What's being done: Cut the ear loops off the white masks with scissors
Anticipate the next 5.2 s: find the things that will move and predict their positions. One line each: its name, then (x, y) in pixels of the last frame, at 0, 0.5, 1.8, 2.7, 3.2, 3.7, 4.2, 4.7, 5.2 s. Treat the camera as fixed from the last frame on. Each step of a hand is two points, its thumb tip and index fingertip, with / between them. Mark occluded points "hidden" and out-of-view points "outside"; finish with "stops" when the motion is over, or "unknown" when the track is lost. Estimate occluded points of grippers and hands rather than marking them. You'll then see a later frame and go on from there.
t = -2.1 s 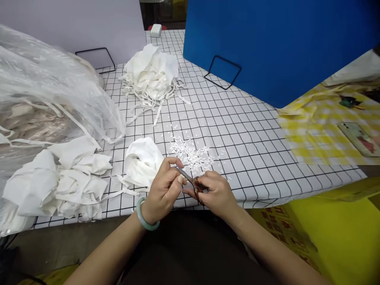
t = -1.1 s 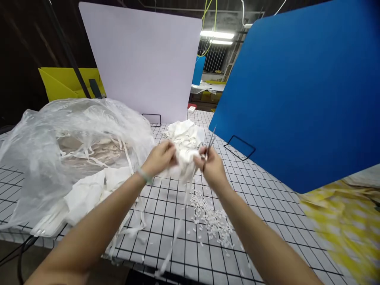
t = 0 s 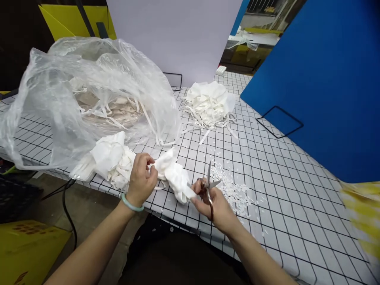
metal scissors with copper handles: (208, 187) (221, 203) (209, 205) (207, 171) (207, 178) (211, 200) (212, 203) (215, 203) (239, 203)
white mask with straps: (174, 175) (185, 188) (189, 181) (187, 187) (184, 190) (174, 180) (174, 180) (174, 180) (182, 182)
left hand: (153, 165)/(156, 164) (175, 170)/(174, 169) (193, 167)/(189, 171) (193, 191)/(189, 200) (195, 180)/(199, 192) (202, 188)/(207, 204) (206, 194)/(209, 206) (211, 195)/(214, 209) (236, 196)/(233, 207)
right hand: (189, 199)/(197, 193) (205, 211)/(211, 206) (200, 213)/(204, 208) (196, 178)/(201, 170) (188, 188)/(196, 182) (199, 214)/(211, 210) (199, 216)/(213, 216) (202, 212)/(220, 220) (227, 206)/(239, 219)

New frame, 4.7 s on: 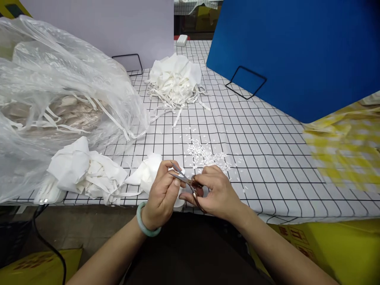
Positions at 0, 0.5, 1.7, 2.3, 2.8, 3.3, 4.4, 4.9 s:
metal scissors with copper handles: (191, 182) (214, 174) (164, 166) (161, 158) (174, 181) (178, 182) (222, 179) (203, 160)
white mask with straps: (148, 173) (157, 172) (160, 184) (167, 193) (167, 199) (171, 201) (179, 195) (166, 173)
left hand: (178, 178)/(186, 189) (206, 169)/(207, 180) (133, 183)/(132, 188) (142, 180)/(152, 187) (153, 173)/(165, 182) (160, 177)/(166, 189) (176, 167)/(181, 178) (106, 156)/(113, 161)
right hand: (178, 195)/(199, 196) (203, 180)/(218, 188) (157, 173)/(155, 163) (146, 176)/(151, 169) (164, 195)/(180, 189) (165, 197)/(186, 195) (202, 178)/(210, 176) (175, 171)/(182, 166)

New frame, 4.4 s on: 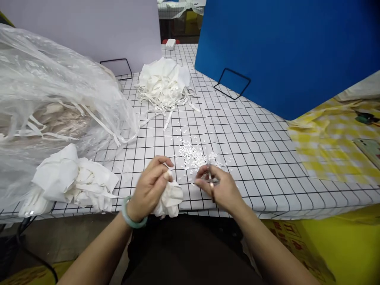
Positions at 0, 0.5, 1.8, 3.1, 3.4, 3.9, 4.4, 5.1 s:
metal scissors with copper handles: (210, 180) (189, 163) (126, 145) (162, 142) (165, 145) (153, 149) (136, 158) (164, 184)
white mask with straps: (169, 198) (165, 171) (162, 80) stops
white mask with straps: (58, 172) (58, 172) (103, 138) (140, 145) (143, 142) (146, 177) (129, 186) (147, 170)
left hand: (163, 171)/(168, 182) (88, 165)/(96, 169) (92, 146)/(95, 142) (148, 172)/(141, 176) (150, 150)/(147, 155) (129, 161)/(133, 169) (116, 174)/(130, 182) (143, 180)/(152, 190)
right hand: (191, 180)/(200, 178) (163, 174)/(171, 170) (111, 154)/(119, 148) (158, 153)/(159, 148) (155, 152)/(156, 144) (141, 165)/(142, 158) (121, 173)/(129, 165) (151, 201)/(169, 194)

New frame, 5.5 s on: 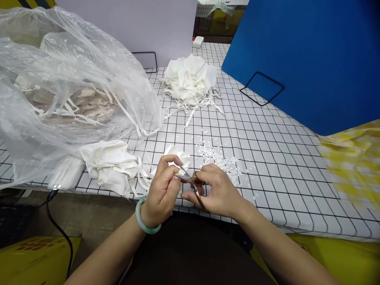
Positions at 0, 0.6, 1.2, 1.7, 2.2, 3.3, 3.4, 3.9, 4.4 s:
metal scissors with copper handles: (191, 180) (198, 180) (244, 175) (209, 106) (187, 132) (170, 126) (171, 128) (170, 127) (168, 153)
white mask with straps: (177, 161) (170, 161) (185, 162) (171, 150) (167, 151) (165, 159) (165, 159) (164, 160) (156, 182)
left hand: (177, 173)/(183, 187) (187, 174)/(195, 184) (213, 165)/(214, 178) (143, 113)/(142, 126) (139, 145)/(140, 141) (146, 155)/(151, 164) (146, 152)/(150, 160) (147, 158)/(155, 163) (147, 153)/(159, 163)
right hand: (179, 194)/(196, 192) (187, 190)/(208, 194) (222, 176)/(225, 175) (177, 123)/(185, 121) (176, 138)/(180, 134) (158, 143)/(160, 141) (157, 146)/(161, 144) (158, 145)/(165, 144) (152, 165)/(161, 163)

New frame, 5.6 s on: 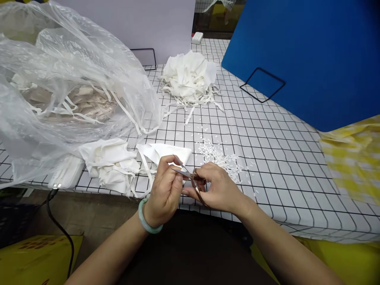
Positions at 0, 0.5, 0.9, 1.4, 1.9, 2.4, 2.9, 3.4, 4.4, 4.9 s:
metal scissors with copper handles: (192, 177) (216, 178) (236, 178) (196, 141) outside (179, 154) (152, 136) (194, 148) (159, 108) (194, 163)
white mask with straps: (166, 156) (165, 158) (165, 155) (170, 158) (192, 62) (189, 73) stops
white mask with straps: (110, 163) (110, 163) (110, 163) (110, 163) (110, 163) (110, 163) (111, 159) (142, 138) (139, 148) (133, 160)
left hand: (178, 173)/(187, 179) (209, 171)/(214, 180) (197, 168)/(195, 178) (155, 135)/(158, 139) unknown
right hand: (179, 191)/(203, 191) (202, 185)/(228, 195) (217, 182)/(221, 178) (181, 157)/(185, 152) (206, 39)/(213, 31) (179, 163)/(181, 161) (146, 151)/(151, 147) (174, 160)/(184, 154) (149, 134)/(157, 125) (185, 176)/(195, 174)

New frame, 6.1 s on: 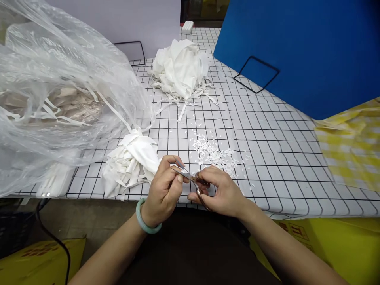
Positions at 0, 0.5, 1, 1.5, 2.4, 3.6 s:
metal scissors with copper handles: (193, 178) (213, 178) (233, 171) (196, 169) (246, 32) (159, 105)
white mask with straps: (131, 162) (146, 158) (144, 160) (150, 162) (153, 126) (146, 157)
left hand: (182, 174)/(190, 183) (203, 170)/(208, 180) (208, 172)/(213, 181) (134, 158)/(130, 145) (125, 156)/(129, 163) (136, 168)/(143, 173)
right hand: (186, 194)/(206, 193) (205, 186)/(224, 194) (218, 185)/(217, 178) (175, 178)/(186, 167) (188, 69)/(201, 64) (148, 123)/(156, 122)

